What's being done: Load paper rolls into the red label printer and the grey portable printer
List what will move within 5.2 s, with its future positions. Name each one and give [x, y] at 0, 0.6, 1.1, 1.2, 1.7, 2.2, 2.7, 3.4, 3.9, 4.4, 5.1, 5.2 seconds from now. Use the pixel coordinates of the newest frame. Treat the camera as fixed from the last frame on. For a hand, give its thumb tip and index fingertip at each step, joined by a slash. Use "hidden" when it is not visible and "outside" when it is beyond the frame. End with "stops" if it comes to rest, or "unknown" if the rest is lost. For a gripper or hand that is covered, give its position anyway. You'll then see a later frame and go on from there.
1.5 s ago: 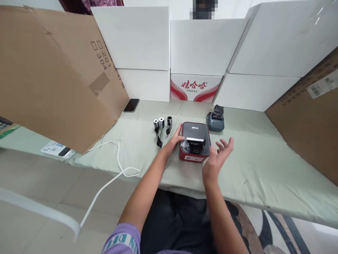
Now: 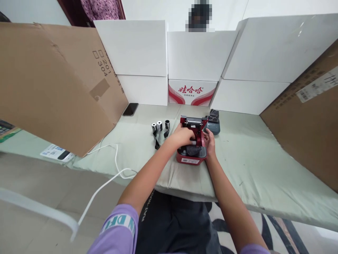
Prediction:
white paper roll with dark tail: hidden [152, 123] [142, 132] stops
paper roll with wide black tail: [154, 128] [154, 128] [154, 128] [154, 128] [150, 119] [179, 123] [186, 143] [190, 146] [190, 145] [191, 142] hidden hidden
left hand: [195, 143]/[194, 143] [157, 124]/[155, 117] [145, 133]/[144, 126] [147, 130]/[146, 122] [153, 118]/[153, 111] [174, 117]/[177, 110] [194, 140]/[197, 139] [195, 137]/[198, 138] [207, 139]/[196, 143] [191, 160]/[199, 157] [196, 160]/[200, 155] [184, 143]/[185, 134]
right hand: [209, 132]/[206, 129] [209, 132]/[206, 130] [208, 132]/[205, 130] [208, 131]/[205, 130] [206, 131]/[204, 130] [206, 131]/[204, 131] [206, 131]/[204, 131] [206, 131]/[203, 131] [206, 131]/[203, 130] [208, 127]/[202, 121] [202, 139]/[201, 129] [202, 140]/[201, 126]

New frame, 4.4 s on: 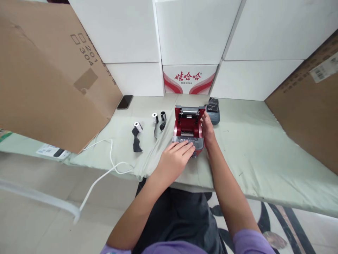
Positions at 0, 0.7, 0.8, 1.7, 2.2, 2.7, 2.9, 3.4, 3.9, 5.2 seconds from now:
red label printer: [188, 136] [188, 135] [188, 136] [193, 139] [255, 121] [243, 118] stops
grey portable printer: [213, 114] [213, 114] [213, 114] [213, 114] [213, 114] [213, 114] [213, 114] [210, 111] [192, 126] [191, 130]
left hand: [187, 153]/[196, 149] [191, 153]/[196, 148] [179, 135]/[180, 125] [184, 141]/[180, 126] [246, 139]/[238, 106] [239, 130]/[232, 107] [232, 134]/[231, 114] [187, 129]/[189, 128] [182, 128]/[185, 120] [177, 132]/[186, 126]
right hand: [206, 116]/[200, 110] [199, 130]/[198, 119] [199, 131]/[199, 116] unknown

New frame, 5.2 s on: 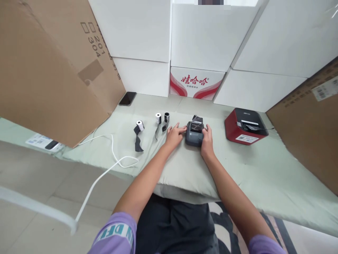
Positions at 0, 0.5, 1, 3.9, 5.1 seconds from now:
small black paper roll: [166, 117] [166, 117] [166, 117] [179, 109] [196, 127]
right hand: [204, 129]/[206, 124] [210, 130]/[208, 127] [205, 125]/[204, 119] [178, 113]/[180, 108] [204, 121]/[207, 120]

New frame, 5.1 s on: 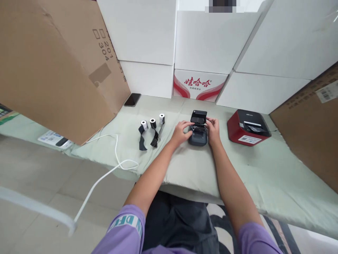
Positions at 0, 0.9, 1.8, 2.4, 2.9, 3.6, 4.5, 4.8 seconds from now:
red label printer: [248, 128] [248, 128] [248, 128] [248, 128] [248, 128] [250, 128] [192, 130] [192, 131]
grey portable printer: [198, 133] [197, 135] [197, 132] [217, 120] stops
left hand: [190, 131]/[194, 125] [192, 127]/[191, 121] [191, 125]/[192, 122] [189, 124]/[192, 123] [190, 124]/[192, 123] [246, 126]/[240, 122] [182, 129]/[184, 126] [181, 128]/[181, 125]
right hand: [207, 121]/[209, 121] [203, 128]/[202, 120] [189, 138]/[208, 126] [209, 125]/[228, 116] [211, 125]/[230, 116] [266, 133]/[260, 131] unknown

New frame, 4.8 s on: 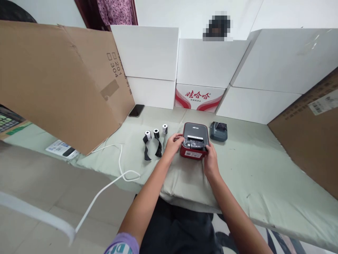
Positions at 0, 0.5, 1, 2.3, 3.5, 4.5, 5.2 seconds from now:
paper roll with wide black tail: hidden [194, 139] [194, 137] [138, 124] [137, 136] stops
white paper roll with grey tail: [165, 129] [165, 129] [165, 129] [165, 129] [181, 122] [187, 138] [186, 138]
right hand: [207, 145]/[204, 137] [211, 145]/[207, 140] [199, 134]/[194, 133] [137, 129]/[134, 124] [181, 128]/[183, 119] [184, 143]/[189, 138] [184, 141]/[184, 134]

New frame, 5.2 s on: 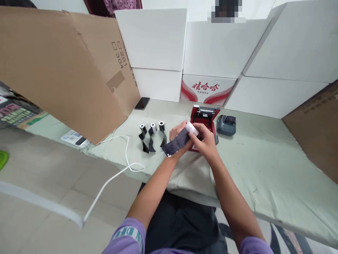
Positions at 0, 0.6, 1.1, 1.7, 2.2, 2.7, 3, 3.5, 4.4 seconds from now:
red label printer: [204, 127] [201, 132] [202, 133] stops
white paper roll with grey tail: [192, 130] [203, 127] [204, 122] [200, 129] [200, 130] [200, 130] hidden hidden hidden
left hand: [194, 137]/[187, 123] [194, 136]/[186, 121] [192, 134]/[186, 121] [191, 134]/[189, 124] [198, 139]/[200, 135] [200, 139]/[202, 139] [200, 139]/[202, 139] [195, 136]/[195, 126] [193, 136]/[194, 128]
right hand: [190, 133]/[190, 126] [208, 124]/[200, 124] [206, 125]/[203, 121] [202, 129]/[200, 131] [222, 115]/[223, 107] [218, 118]/[214, 110] [222, 120]/[211, 117] [213, 129]/[213, 117] [212, 128]/[213, 116]

